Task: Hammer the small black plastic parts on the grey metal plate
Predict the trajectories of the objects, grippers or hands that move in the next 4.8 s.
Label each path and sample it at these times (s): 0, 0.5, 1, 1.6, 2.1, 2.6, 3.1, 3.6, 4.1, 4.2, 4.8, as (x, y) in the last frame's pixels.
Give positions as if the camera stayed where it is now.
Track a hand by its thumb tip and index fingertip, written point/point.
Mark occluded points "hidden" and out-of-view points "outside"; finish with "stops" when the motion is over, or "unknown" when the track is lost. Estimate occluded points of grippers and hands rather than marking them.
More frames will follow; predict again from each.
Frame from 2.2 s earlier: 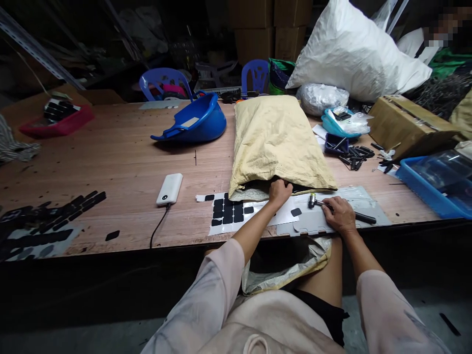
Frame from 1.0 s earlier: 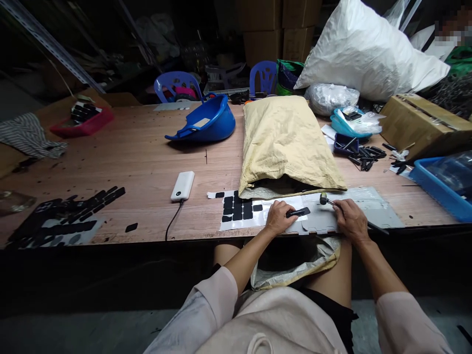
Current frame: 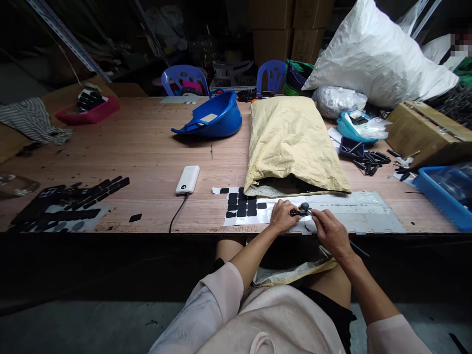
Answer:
small hammer with black handle: (332, 230) (354, 219) (351, 216) (351, 217) (350, 217) (350, 217) (351, 218) (344, 225) (333, 232) (335, 232) (345, 223)
left hand: (300, 217)/(300, 212) (300, 217)/(299, 213) (299, 215)/(298, 213) (277, 259)/(276, 257) (301, 201)/(301, 204) (292, 190)/(288, 190) (298, 217)/(298, 213) stops
right hand: (315, 217)/(310, 211) (335, 207)/(332, 204) (334, 208)/(332, 205) (334, 209)/(332, 206) (333, 208)/(332, 206) (333, 209)/(332, 206) (333, 208)/(331, 204) (329, 213)/(324, 206) (317, 219)/(311, 209) (317, 218)/(311, 207) (327, 210)/(323, 201)

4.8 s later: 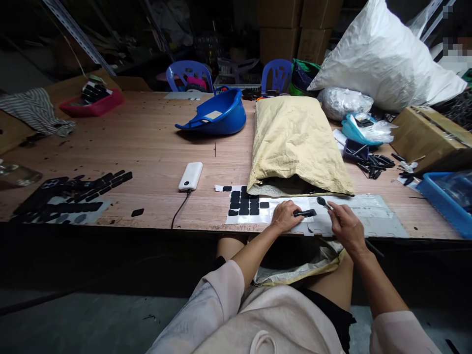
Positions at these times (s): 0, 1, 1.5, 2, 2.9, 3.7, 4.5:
small hammer with black handle: (347, 225) (357, 218) (357, 218) (357, 219) (358, 221) (337, 231) (360, 218)
black plastic part: (305, 213) (291, 255) hidden hidden hidden hidden hidden
left hand: (302, 217)/(301, 213) (287, 257)/(288, 255) (302, 235)/(305, 237) (307, 191)/(302, 192) (303, 216)/(303, 213) (303, 216)/(304, 208) (303, 217)/(303, 213)
right hand: (329, 212)/(326, 202) (338, 209)/(336, 204) (338, 209)/(336, 205) (338, 209)/(336, 205) (340, 208)/(337, 205) (319, 218)/(313, 211) (341, 208)/(339, 205)

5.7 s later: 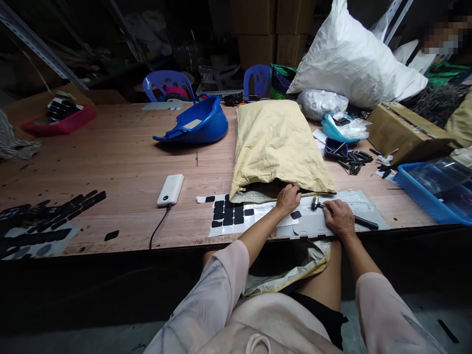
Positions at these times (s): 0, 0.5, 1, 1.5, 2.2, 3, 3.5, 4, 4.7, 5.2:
small hammer with black handle: (344, 214) (343, 215) (344, 215) (339, 220) (325, 234) (319, 235) (349, 220) (345, 219) stops
black plastic part: hidden (295, 196) (291, 216) (290, 216) (291, 216) (290, 215) (292, 216) (290, 215) (281, 258) hidden
left hand: (299, 195)/(299, 194) (294, 202)/(293, 198) (291, 221)/(289, 217) (291, 220)/(289, 215) (292, 220)/(290, 216) (293, 220)/(290, 215) (290, 220)/(291, 216) (288, 219)/(290, 216) (279, 259)/(283, 255) (293, 222)/(295, 222)
right hand: (325, 207)/(323, 204) (325, 207)/(323, 204) (325, 207)/(323, 204) (321, 209)/(317, 205) (307, 220)/(302, 213) (300, 222)/(295, 215) (328, 206)/(326, 202) stops

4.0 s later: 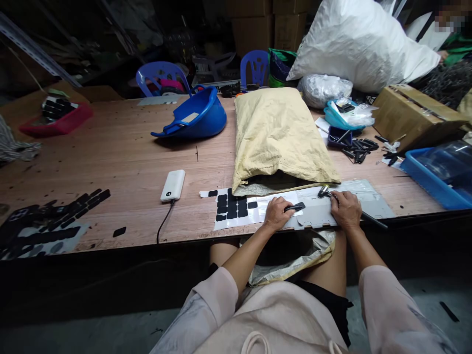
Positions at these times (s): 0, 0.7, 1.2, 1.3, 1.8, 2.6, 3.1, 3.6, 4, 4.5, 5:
small hammer with black handle: (350, 208) (350, 208) (350, 208) (350, 208) (350, 208) (346, 212) (328, 223) (322, 227) (350, 211) stops
black plastic part: (294, 206) (287, 248) hidden hidden hidden hidden hidden hidden hidden hidden hidden
black plastic part: hidden hidden hidden hidden (293, 191) (294, 207) (295, 206) (291, 208) (297, 207) (301, 226) hidden
left hand: (292, 210)/(294, 207) (284, 249)/(288, 246) (297, 213)/(299, 213) (298, 192)/(298, 193) (294, 195)/(293, 193) (292, 211)/(294, 207) (293, 211)/(294, 206) (294, 212)/(291, 198) (294, 212)/(295, 206) (297, 231)/(298, 225) (268, 256)/(268, 255)
right hand: (332, 197)/(331, 193) (332, 197)/(330, 193) (332, 197)/(330, 193) (332, 197)/(330, 193) (332, 197)/(330, 194) (329, 200)/(325, 194) (311, 209)/(306, 203) (303, 211)/(299, 206) (329, 196)/(326, 193) stops

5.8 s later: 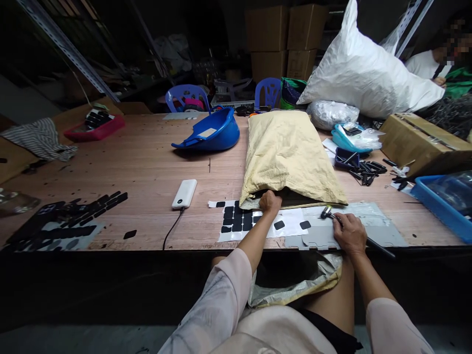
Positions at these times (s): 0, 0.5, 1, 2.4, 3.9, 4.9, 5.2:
left hand: (277, 197)/(274, 198) (292, 227)/(290, 226) (297, 228)/(297, 224) (299, 229)/(297, 225) (263, 196)/(264, 191) (254, 180)/(253, 179) (261, 196)/(258, 198)

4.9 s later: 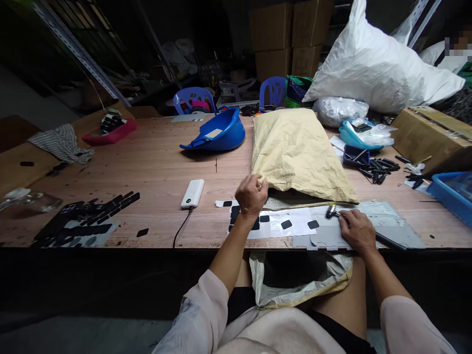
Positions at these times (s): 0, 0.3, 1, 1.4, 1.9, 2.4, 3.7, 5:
small hammer with black handle: (363, 229) (365, 229) (364, 229) (354, 239) (341, 250) (346, 243) (369, 222) (366, 223)
left hand: (260, 179)/(259, 178) (267, 195)/(264, 197) (307, 231)/(305, 225) (306, 228)/(305, 224) (308, 229)/(306, 224) (308, 229)/(307, 225) (300, 248)/(298, 243) (304, 230)/(300, 225)
right hand: (340, 217)/(339, 213) (341, 217)/(339, 213) (341, 216)/(339, 214) (334, 223)/(329, 218) (323, 229)/(318, 221) (325, 226)/(320, 217) (344, 214)/(342, 210) (343, 214)/(340, 210)

